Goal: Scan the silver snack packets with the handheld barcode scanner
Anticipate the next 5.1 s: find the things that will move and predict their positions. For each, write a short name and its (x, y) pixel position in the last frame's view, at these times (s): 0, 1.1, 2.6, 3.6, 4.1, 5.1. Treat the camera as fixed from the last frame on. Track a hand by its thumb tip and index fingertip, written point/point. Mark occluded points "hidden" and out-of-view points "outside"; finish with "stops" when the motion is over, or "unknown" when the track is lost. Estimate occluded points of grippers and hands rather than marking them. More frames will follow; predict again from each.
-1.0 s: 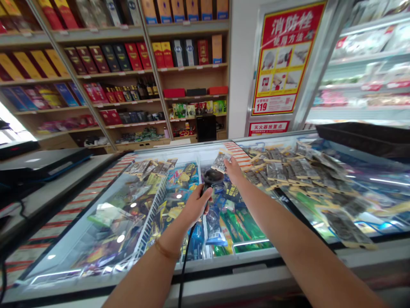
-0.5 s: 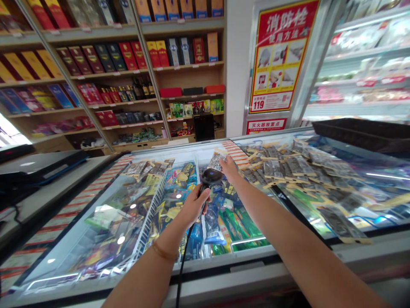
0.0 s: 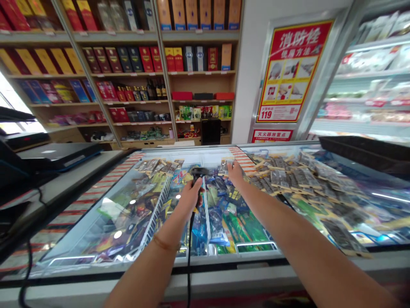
black handheld barcode scanner: (199, 175) (164, 173) (220, 180) (219, 180) (125, 183) (205, 172)
silver snack packet: hidden hidden (229, 165) (229, 168) (177, 170) (176, 164)
left hand: (203, 177)/(199, 185) (168, 173)/(167, 182) (226, 184)/(220, 191) (225, 182)/(220, 190) (131, 181)/(131, 190) (209, 171)/(206, 180)
right hand: (227, 164)/(228, 163) (203, 168)/(205, 159) (228, 163)/(227, 161) (228, 165)/(228, 165) (175, 170)/(178, 169) (245, 172)/(243, 171)

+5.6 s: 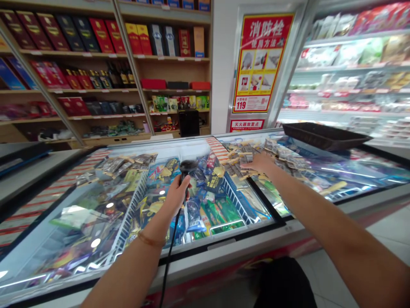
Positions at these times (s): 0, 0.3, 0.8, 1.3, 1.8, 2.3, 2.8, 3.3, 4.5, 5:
black handheld barcode scanner: (186, 170) (187, 171) (193, 172) (194, 173) (170, 168) (52, 201) (103, 188) (189, 167) (187, 171) (190, 173)
silver snack packet: (246, 157) (231, 157) (202, 157) (202, 159) (200, 163) (138, 165) (146, 160) stops
silver snack packet: hidden hidden hidden hidden hidden hidden hidden (239, 159) (200, 154) (199, 157)
left hand: (191, 175)/(188, 181) (193, 175)/(188, 182) (197, 180)/(194, 186) (198, 181)/(194, 187) (176, 170)/(173, 179) (64, 200)/(67, 210) (109, 189)/(111, 199) (193, 169)/(189, 177) (192, 177)/(188, 184) (194, 179)/(190, 187)

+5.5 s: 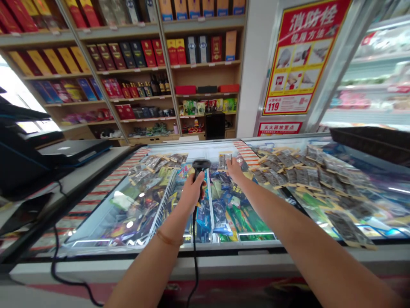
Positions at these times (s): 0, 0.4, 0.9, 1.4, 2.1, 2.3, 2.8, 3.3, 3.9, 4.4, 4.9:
black handheld barcode scanner: (200, 169) (119, 183) (132, 180) (208, 168) (212, 175) (214, 176) (228, 178) (234, 181) (221, 177) (129, 173) (167, 171)
silver snack packet: (225, 161) (184, 164) (180, 159) (180, 159) (180, 159) (180, 159) (180, 159) (180, 159) (180, 159) hidden hidden
silver snack packet: hidden hidden hidden hidden (238, 169) (238, 169) (243, 162) (242, 163) (242, 168) (178, 157) hidden
left hand: (205, 172)/(201, 179) (127, 183)/(127, 191) (139, 182)/(140, 189) (213, 171)/(209, 178) (216, 180)/(211, 186) (220, 181)/(214, 187) (231, 188)/(225, 194) (236, 193)/(231, 198) (225, 184)/(219, 189) (135, 176)/(136, 184) (172, 170)/(172, 179)
right hand: (225, 161)/(224, 161) (183, 168)/(183, 166) (184, 171)/(185, 163) (245, 174)/(245, 166) (237, 174)/(239, 169) (237, 176)/(241, 170) (244, 162)/(246, 161) (243, 161)/(244, 160) (242, 166)/(242, 164) (177, 158)/(179, 154) (214, 168)/(214, 159)

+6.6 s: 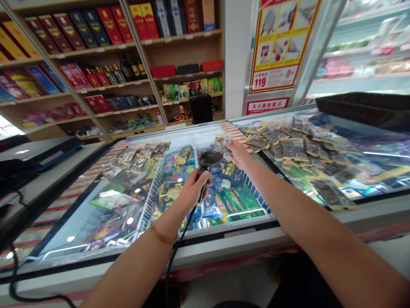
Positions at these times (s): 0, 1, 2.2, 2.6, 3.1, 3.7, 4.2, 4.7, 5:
black handheld barcode scanner: (208, 163) (203, 161) (151, 155) (182, 157) (189, 161) (198, 161) (209, 165) (198, 160) (135, 153)
silver snack packet: hidden hidden hidden (245, 142) (225, 149) (226, 144) (219, 143) (221, 148) (192, 144)
left hand: (211, 171)/(207, 179) (207, 168)/(203, 175) (153, 155)/(157, 166) (188, 158)/(187, 167) (193, 165)/(191, 172) (200, 170)/(197, 177) (209, 177)/(208, 181) (201, 169)/(200, 175) (138, 156)/(143, 166)

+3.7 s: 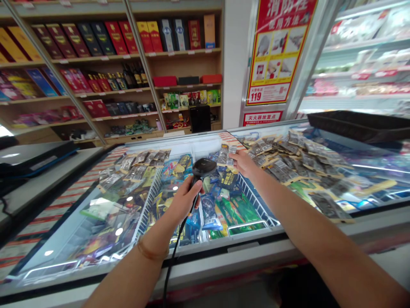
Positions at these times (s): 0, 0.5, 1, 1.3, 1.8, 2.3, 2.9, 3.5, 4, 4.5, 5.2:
black handheld barcode scanner: (202, 171) (213, 176) (202, 170) (139, 162) (87, 185) (171, 159) (182, 169) (185, 168) (201, 173) (201, 173) (73, 177)
silver snack packet: (227, 155) (221, 153) (222, 158) (194, 153) (153, 160) hidden hidden hidden hidden hidden hidden
silver snack packet: hidden hidden hidden hidden hidden hidden (219, 161) (225, 152) (217, 153) (219, 155) (150, 154)
left hand: (204, 181)/(200, 187) (214, 188)/(211, 192) (206, 180)/(203, 186) (143, 165)/(146, 175) (91, 185)/(99, 195) (176, 159)/(176, 169) (187, 172)/(184, 180) (190, 174)/(188, 181) (202, 184)/(200, 189) (203, 184)/(200, 190) (82, 174)/(89, 185)
right hand: (225, 153)/(228, 153) (219, 152)/(224, 151) (219, 157)/(226, 159) (194, 152)/(201, 151) (155, 153)/(157, 150) (224, 157)/(226, 149) (224, 160)/(223, 154) (219, 157)/(224, 153) (218, 148)/(216, 149) (218, 150)/(217, 151) (151, 151)/(152, 151)

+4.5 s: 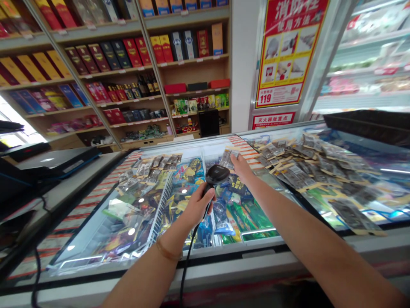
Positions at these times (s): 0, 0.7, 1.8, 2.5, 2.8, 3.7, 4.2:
black handheld barcode scanner: (215, 178) (102, 180) (196, 172) (198, 173) (198, 174) (210, 173) (222, 179)
silver snack packet: (230, 159) (164, 159) hidden hidden hidden hidden hidden
silver snack packet: hidden hidden hidden (241, 162) (240, 163) (234, 161) (232, 160)
left hand: (217, 188)/(213, 194) (110, 177)/(114, 187) (201, 172)/(199, 182) (202, 175)/(199, 185) (203, 175)/(200, 184) (214, 181)/(210, 188) (224, 192)/(220, 195)
right hand: (229, 155)/(228, 155) (165, 155)/(166, 156) (241, 166)/(242, 161) (242, 163)/(242, 159) (240, 167)/(245, 161) (230, 160)/(233, 156) (231, 157)/(234, 156)

